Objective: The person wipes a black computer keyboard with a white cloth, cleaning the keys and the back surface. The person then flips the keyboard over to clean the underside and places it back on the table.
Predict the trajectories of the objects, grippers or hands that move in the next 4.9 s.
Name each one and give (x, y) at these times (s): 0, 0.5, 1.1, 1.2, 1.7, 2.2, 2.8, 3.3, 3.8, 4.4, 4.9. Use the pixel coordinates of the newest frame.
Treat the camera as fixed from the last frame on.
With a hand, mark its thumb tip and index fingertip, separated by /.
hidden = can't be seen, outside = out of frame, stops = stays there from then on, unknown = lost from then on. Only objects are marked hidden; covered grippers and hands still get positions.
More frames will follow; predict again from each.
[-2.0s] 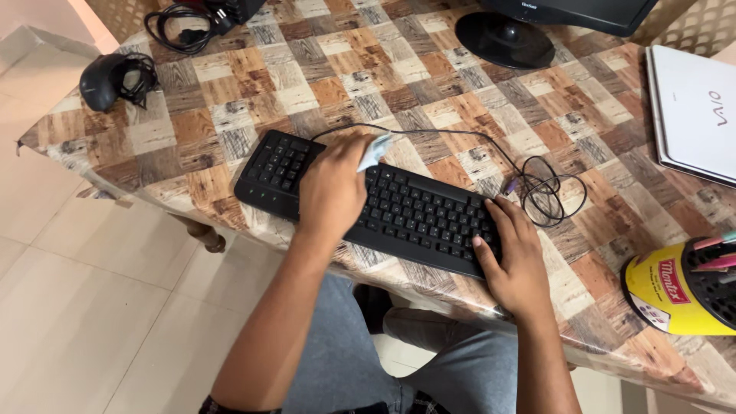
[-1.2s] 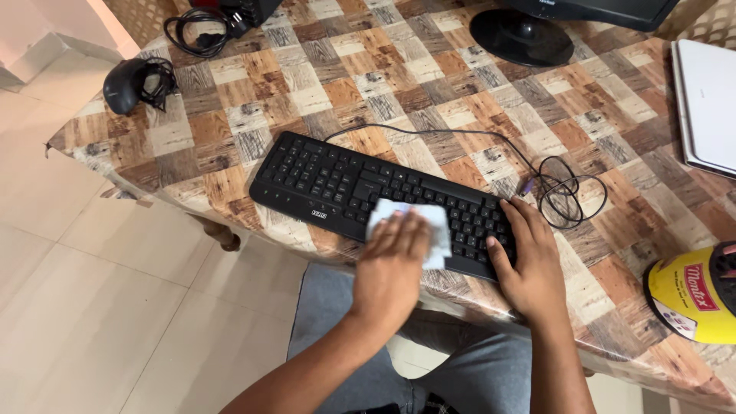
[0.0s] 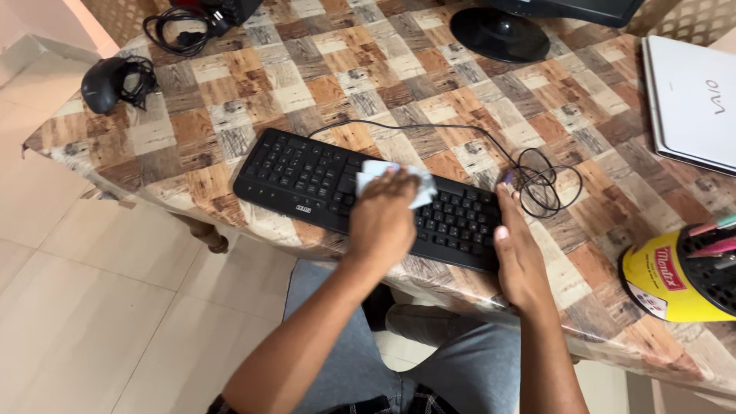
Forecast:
black wired keyboard: (371, 200) (370, 197) (371, 202) (371, 205) (370, 206) (386, 186) (403, 158) (414, 170) (414, 168) stops
pale blue-white cloth: (397, 184) (489, 230) (397, 254) (360, 242) (268, 192) (250, 131) (302, 97) (330, 86) (428, 154) (524, 176) (504, 241)
left hand: (396, 197)/(411, 178) (494, 256)/(507, 238) (377, 266)/(411, 267) (346, 250)/(375, 252) (259, 215)/(272, 183) (251, 153)/(249, 119) (310, 126)/(319, 91) (328, 116)/(342, 80) (425, 182)/(445, 144) (513, 193)/(527, 158) (486, 260)/(513, 245)
right hand: (501, 228)/(503, 189) (567, 228)/(525, 181) (462, 275)/(486, 200) (462, 288)/(484, 200) (461, 279)/(478, 216) (483, 252)/(488, 219) (504, 230)/(498, 196) (550, 216)/(531, 215) (555, 201)/(519, 192) (576, 208)/(524, 189) (578, 209)/(529, 197)

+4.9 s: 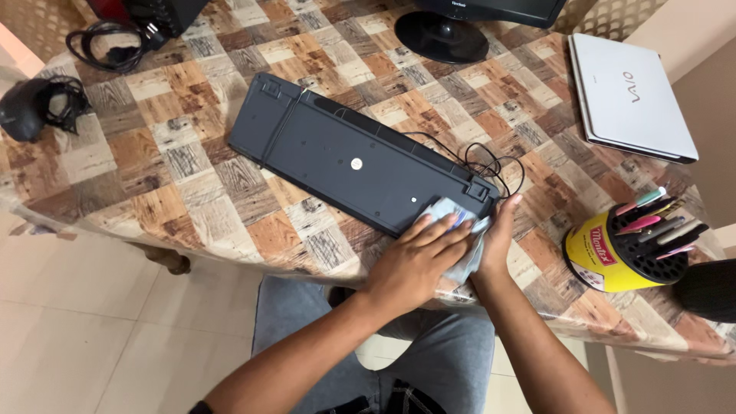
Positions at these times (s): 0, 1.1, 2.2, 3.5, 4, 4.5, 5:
pale blue-white cloth: (455, 236) (414, 232) (439, 200) (261, 115) (327, 173) (437, 239) (286, 173)
left hand: (440, 256)/(464, 239) (402, 257)/(428, 225) (412, 212)/(456, 191) (253, 143)/(269, 105) (322, 202)/(340, 164) (422, 260)/(455, 240) (286, 201)/(290, 164)
right hand: (519, 199)/(475, 190) (481, 195)/(467, 197) (500, 193)/(464, 188) (479, 192)/(462, 196) (491, 189)/(458, 197) (497, 186)/(460, 191) (504, 189)/(466, 187)

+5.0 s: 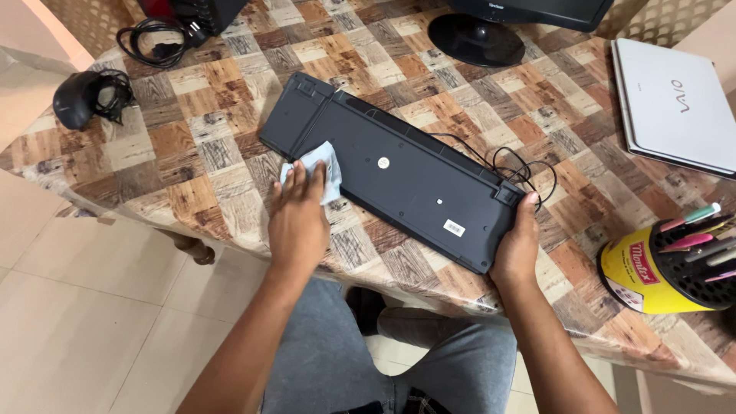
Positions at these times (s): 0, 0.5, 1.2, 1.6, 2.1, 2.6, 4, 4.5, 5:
pale blue-white cloth: (314, 174) (382, 218) (392, 140) (394, 127) (471, 176) (305, 163) (427, 251) (305, 168) (316, 147)
left hand: (313, 201)/(319, 165) (376, 231)/(379, 217) (368, 160)/(368, 130) (393, 144)/(400, 127) (461, 182)/(491, 171) (301, 185)/(308, 161) (403, 252)/(429, 248) (296, 186)/(309, 168) (337, 172)/(323, 131)

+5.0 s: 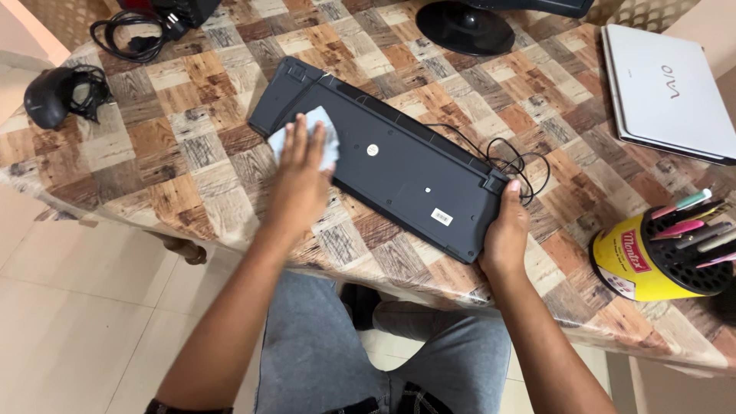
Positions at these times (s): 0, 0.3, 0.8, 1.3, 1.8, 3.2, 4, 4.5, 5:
black wired keyboard: (379, 156) (381, 156) (382, 157) (384, 160) (418, 205) (420, 203) (416, 191) stops
pale blue-white cloth: (306, 139) (405, 176) (427, 188) (339, 147) (394, 205) (290, 175) (497, 274) (306, 182) (214, 195)
left hand: (328, 164)/(312, 122) (443, 215)/(423, 159) (451, 232)/(451, 174) (381, 184)/(352, 130) (435, 249)/(419, 184) (293, 192)/(296, 168) (484, 281)/(527, 265) (306, 194)/(296, 175) (282, 190)/(249, 162)
right hand: (517, 182)/(480, 188) (521, 184)/(482, 192) (519, 189)/(482, 194) (496, 190)/(483, 193) (547, 218)/(534, 223) (546, 216)/(528, 224) (555, 217)/(526, 231) (521, 233)/(529, 226) (536, 230)/(537, 227)

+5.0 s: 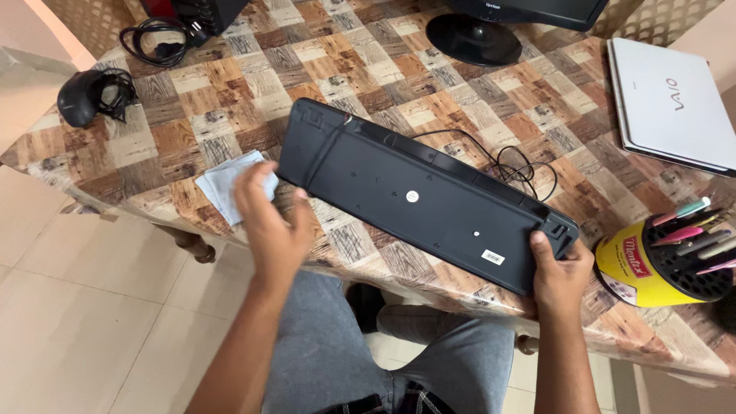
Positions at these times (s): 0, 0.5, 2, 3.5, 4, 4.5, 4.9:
black wired keyboard: (423, 197) (412, 200) (453, 209) (429, 148) (482, 168) (459, 210) (460, 215)
left hand: (298, 192)/(270, 165) (389, 268)/(380, 247) (385, 202)/(372, 195) (344, 182)/(347, 183) (373, 228)/(377, 222) (320, 163)/(312, 157) (305, 132)/(294, 127)
right hand: (538, 237)/(539, 234) (549, 258)/(531, 250) (475, 275)/(464, 265) (531, 189)/(507, 163) (555, 196)/(540, 169) (556, 200)/(530, 180) (549, 199)/(526, 180)

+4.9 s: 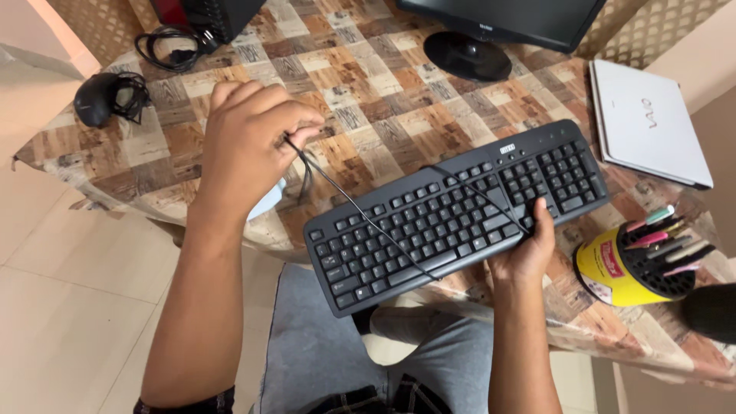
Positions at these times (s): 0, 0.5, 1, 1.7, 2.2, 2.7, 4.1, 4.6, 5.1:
black wired keyboard: (458, 216) (451, 235) (452, 180) (453, 177) (450, 180) (457, 189) (432, 169) stops
left hand: (322, 131)/(313, 126) (378, 185)/(371, 181) (408, 249)/(383, 219) (339, 201)/(345, 183) (402, 233)/(390, 204) (372, 243)/(349, 262) (381, 236)/(383, 247) (352, 211)/(351, 186) (350, 215)/(347, 182)
right hand: (541, 202)/(520, 185) (537, 209)/(514, 193) (534, 215)/(510, 195) (530, 215)/(506, 193) (527, 217)/(502, 195) (522, 216)/(500, 196) (477, 224)/(469, 209) (372, 226)/(391, 223) (385, 207)/(373, 200)

